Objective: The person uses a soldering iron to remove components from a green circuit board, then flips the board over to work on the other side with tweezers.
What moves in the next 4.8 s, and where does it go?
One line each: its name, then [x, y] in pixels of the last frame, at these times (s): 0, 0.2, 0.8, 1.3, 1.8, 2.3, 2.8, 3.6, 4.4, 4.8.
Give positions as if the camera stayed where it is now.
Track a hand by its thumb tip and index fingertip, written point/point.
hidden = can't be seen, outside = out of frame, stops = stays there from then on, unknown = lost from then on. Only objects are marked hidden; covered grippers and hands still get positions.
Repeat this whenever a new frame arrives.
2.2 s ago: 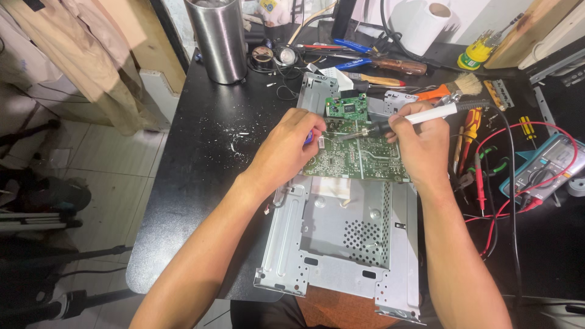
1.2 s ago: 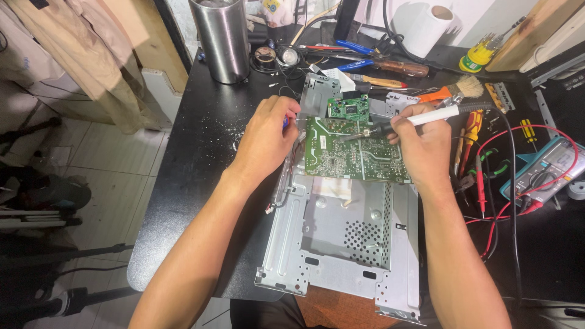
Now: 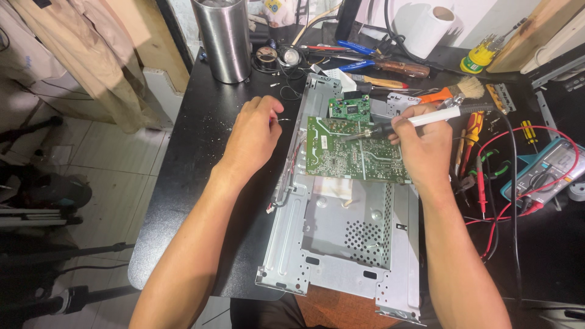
white-handled soldering iron: [415, 122] [416, 121] [451, 107] [455, 107] [455, 109] [467, 109] [491, 117] [478, 83] [413, 119] [397, 124]
large green circuit board: [357, 152] [357, 152] [357, 152] [355, 149] [362, 153] [366, 162] [345, 85] [334, 70] [304, 40] [281, 34]
left hand: [273, 122]/[278, 110] [271, 127]/[276, 115] [289, 114]/[290, 109] [341, 131]/[332, 120] [342, 126]/[331, 117] [346, 128]/[340, 132] [296, 86]/[296, 83] [285, 86]/[303, 86] [274, 82]/[281, 71] [262, 78]/[264, 66]
right hand: [398, 119]/[400, 120] [398, 120]/[400, 121] [437, 97]/[440, 89] [446, 98]/[448, 83] [445, 98]/[449, 83] [457, 98]/[461, 82] [483, 108]/[488, 90] [471, 72]/[447, 69] [392, 125]/[400, 110] [375, 128]/[383, 108]

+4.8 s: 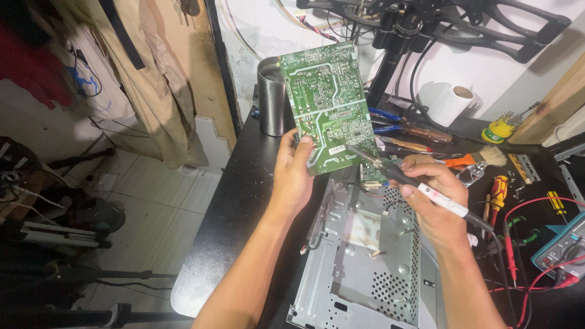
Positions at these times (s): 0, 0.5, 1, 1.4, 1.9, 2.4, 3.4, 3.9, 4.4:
white-handled soldering iron: [422, 188] [407, 194] [403, 195] [402, 195] [403, 197] [404, 196] [415, 192] stops
right hand: [403, 190]/[410, 174] [387, 192]/[395, 178] [382, 191]/[390, 179] [384, 191]/[391, 179] [383, 192]/[391, 180] [383, 191]/[393, 180] [394, 189]/[403, 175] [397, 184]/[404, 178] [396, 184]/[401, 178]

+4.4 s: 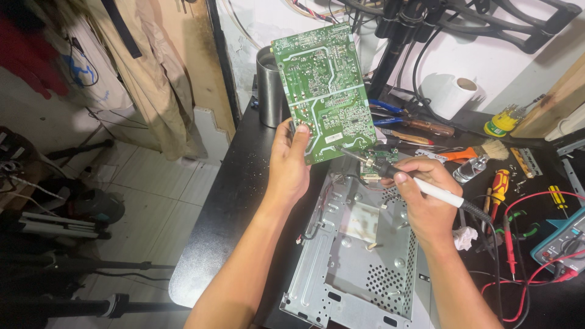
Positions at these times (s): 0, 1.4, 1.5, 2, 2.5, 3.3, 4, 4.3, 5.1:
white-handled soldering iron: [417, 183] [417, 183] [417, 183] [434, 182] [486, 181] [462, 167] [448, 164] stops
large green circuit board: [324, 94] [323, 92] [323, 92] [324, 94] [347, 109] [391, 189] [389, 192] [388, 192] [389, 199]
left hand: [302, 127]/[305, 119] [301, 127]/[305, 117] [302, 127]/[304, 117] [301, 128]/[304, 118] [317, 135]/[322, 126] [361, 168]/[367, 170] [365, 163]/[365, 161] [367, 163]/[366, 158] [298, 186]/[302, 157]
right hand: [397, 175]/[403, 169] [398, 174]/[402, 169] [398, 174]/[401, 169] [417, 170]/[419, 163] [477, 171]/[484, 158] [441, 153]/[457, 138] [428, 153]/[443, 140] [426, 155]/[442, 142] [432, 153]/[444, 136]

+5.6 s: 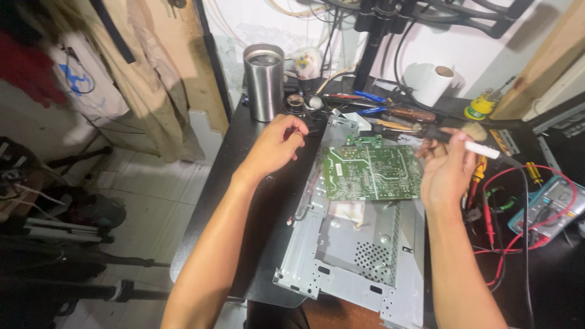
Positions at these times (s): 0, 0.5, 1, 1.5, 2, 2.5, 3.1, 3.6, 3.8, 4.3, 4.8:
white-handled soldering iron: [466, 144] [431, 157] [411, 164] [407, 166] stops
left hand: [301, 136]/[304, 136] [318, 157]/[321, 155] [319, 167]/[324, 163] [322, 172]/[323, 164] stops
right hand: [461, 135]/[451, 133] [419, 157]/[419, 150] [396, 162]/[401, 161] [391, 166]/[397, 164] [389, 168]/[395, 165] stops

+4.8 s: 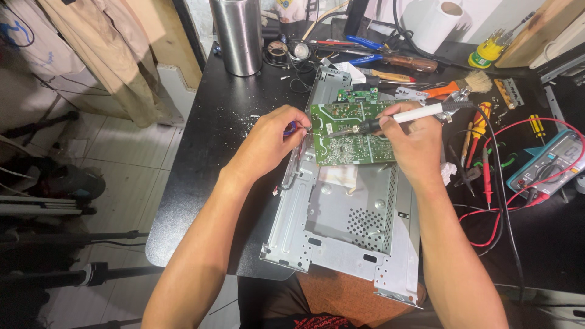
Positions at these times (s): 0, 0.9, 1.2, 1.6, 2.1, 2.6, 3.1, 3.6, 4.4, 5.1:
white-handled soldering iron: [399, 117] [397, 118] [398, 118] [398, 118] [399, 118] [398, 118] [397, 119] [413, 111] [435, 107] [422, 114]
left hand: [305, 133]/[305, 124] [307, 135]/[307, 127] [304, 133]/[305, 126] [305, 134]/[306, 125] [304, 133]/[305, 122] [304, 133]/[306, 122] [305, 133]/[306, 122] [304, 129]/[304, 119] [298, 121]/[306, 112] [314, 125]/[317, 118]
right hand: [384, 118]/[384, 116] [383, 120]/[383, 117] [381, 120]/[383, 117] [383, 120]/[384, 117] [383, 120]/[384, 117] [383, 120]/[384, 116] [383, 120]/[384, 115] [400, 108]/[402, 107] [424, 100]/[421, 101] [407, 107]/[412, 109]

